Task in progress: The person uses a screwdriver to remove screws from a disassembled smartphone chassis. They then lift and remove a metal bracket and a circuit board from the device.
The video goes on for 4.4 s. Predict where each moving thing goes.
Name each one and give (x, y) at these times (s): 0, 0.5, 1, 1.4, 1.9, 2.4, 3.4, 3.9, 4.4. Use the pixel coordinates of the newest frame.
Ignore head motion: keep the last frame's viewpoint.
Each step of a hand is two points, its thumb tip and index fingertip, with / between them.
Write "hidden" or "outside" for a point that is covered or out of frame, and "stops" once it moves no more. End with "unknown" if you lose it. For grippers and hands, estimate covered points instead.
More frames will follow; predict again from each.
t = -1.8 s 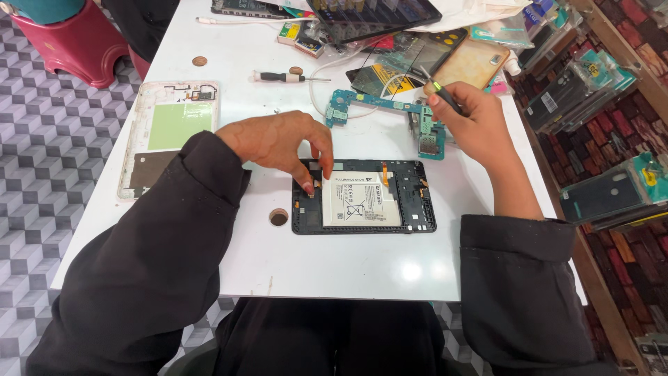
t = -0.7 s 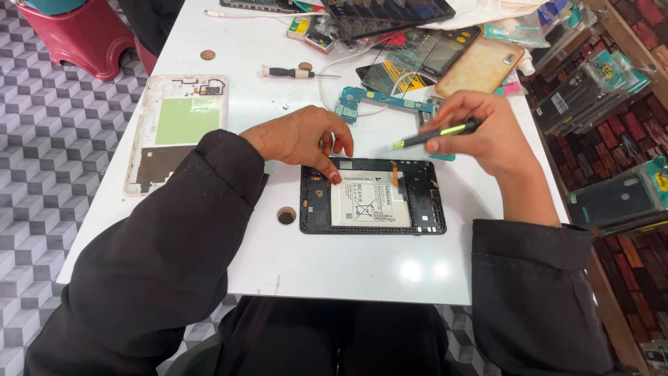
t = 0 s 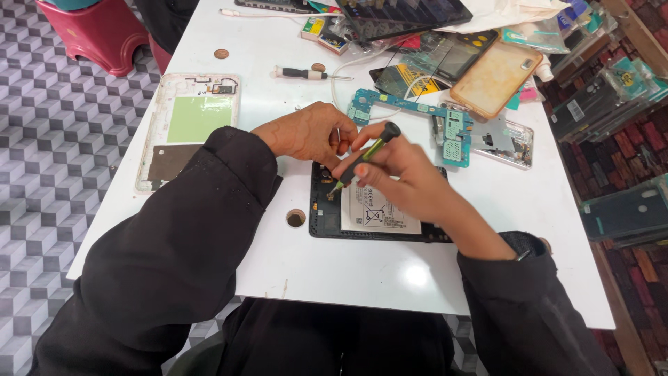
green and black screwdriver: (361, 162) (365, 156) (353, 153) (357, 145) (361, 149) (362, 155) (362, 142) (343, 144) (281, 145)
left hand: (341, 178)/(348, 155) (339, 177)/(350, 155) (337, 179)/(351, 158) (338, 175)/(351, 160) (338, 176)/(353, 156) (336, 173)/(351, 153) (310, 178)/(322, 159) (309, 176)/(321, 159) (311, 150)/(319, 136)
right hand: (359, 170)/(362, 146) (357, 164)/(361, 148) (343, 151)/(351, 144) (346, 144)/(356, 137) (352, 151)/(357, 139) (358, 153)/(356, 147) (354, 150)/(361, 134) (331, 158)/(338, 147) (287, 163)/(283, 139)

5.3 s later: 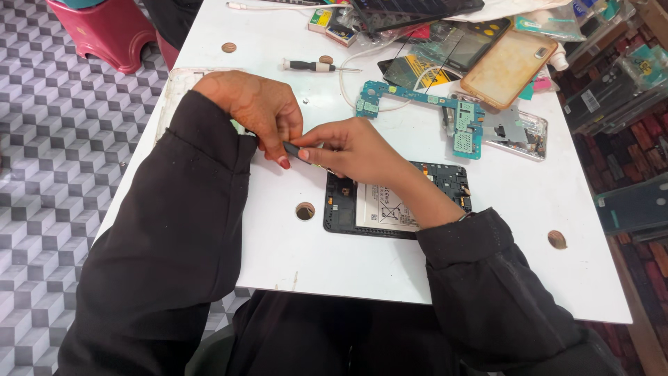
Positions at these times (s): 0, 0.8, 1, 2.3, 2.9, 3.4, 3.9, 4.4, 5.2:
green and black screwdriver: (293, 150) (309, 144) (307, 124) (330, 111) (331, 108) (331, 110) (332, 111) (349, 123) (350, 138)
left hand: (281, 168)/(285, 156) (299, 147)/(295, 159) (306, 131)/(299, 147) (330, 121)/(325, 137) (331, 115)/(324, 133) (334, 119)/(325, 136) (335, 120)/(327, 135) (343, 169)/(338, 141) (343, 177)/(336, 152)
right hand: (304, 154)/(296, 146) (360, 182)/(334, 154) (359, 185)/(335, 172) (359, 161)/(351, 159) (349, 175)/(343, 171) (348, 174)/(339, 170) (349, 177)/(347, 166) (446, 97)/(442, 88) (500, 157)/(497, 146)

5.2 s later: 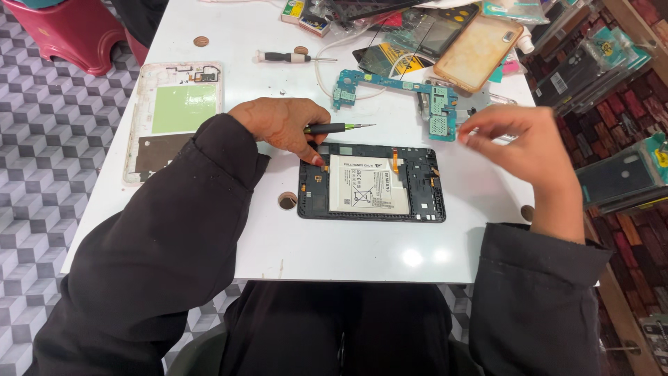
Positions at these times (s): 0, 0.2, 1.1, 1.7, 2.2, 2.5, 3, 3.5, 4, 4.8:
green and black screwdriver: (325, 128) (334, 120) (473, 121) (454, 102) (455, 105) (459, 126) (451, 162) (402, 194) (418, 185) (456, 147)
black phone chassis with white battery: (371, 182) (371, 182) (370, 173) (353, 156) stops
left hand: (320, 167)/(312, 143) (331, 162)/(334, 134) (399, 217)/(410, 171) (391, 192)/(390, 148) (392, 194)/(391, 148) (391, 194)/(390, 148) (386, 187)/(387, 145) stops
right hand: (468, 139)/(464, 128) (452, 133)/(449, 123) (451, 106)/(453, 108) (443, 112)/(485, 59) (445, 113)/(480, 68) (436, 138)/(464, 118) (430, 158)/(443, 147) (421, 166)/(405, 153) (426, 175)/(416, 162) (425, 149)/(422, 138)

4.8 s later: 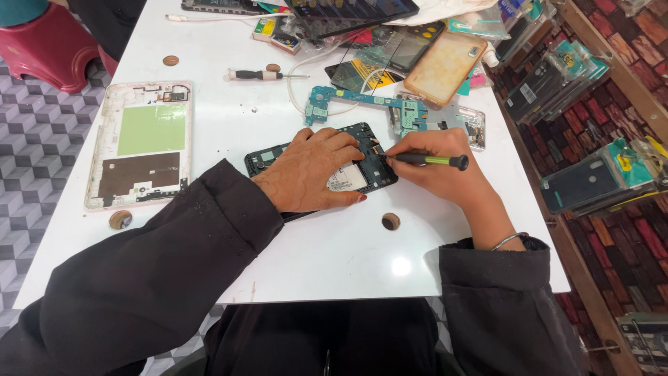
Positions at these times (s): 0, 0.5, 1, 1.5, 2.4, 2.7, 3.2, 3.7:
green and black screwdriver: (424, 159) (421, 156) (407, 161) (391, 160) (403, 166) (405, 169) (401, 173) (451, 109)
left hand: (359, 202)/(358, 161) (360, 202)/(358, 160) (356, 204)/(356, 165) (356, 208)/(357, 171) (356, 209)/(357, 171) (359, 206)/(359, 173) (360, 207)/(360, 173) (359, 207)/(375, 160)
right hand: (395, 162)/(391, 151) (394, 156)/(387, 144) (387, 161)/(386, 143) (385, 162)/(384, 143) (414, 158)/(390, 148) (411, 158)/(391, 151) (413, 160)/(388, 155) (441, 111)/(431, 114)

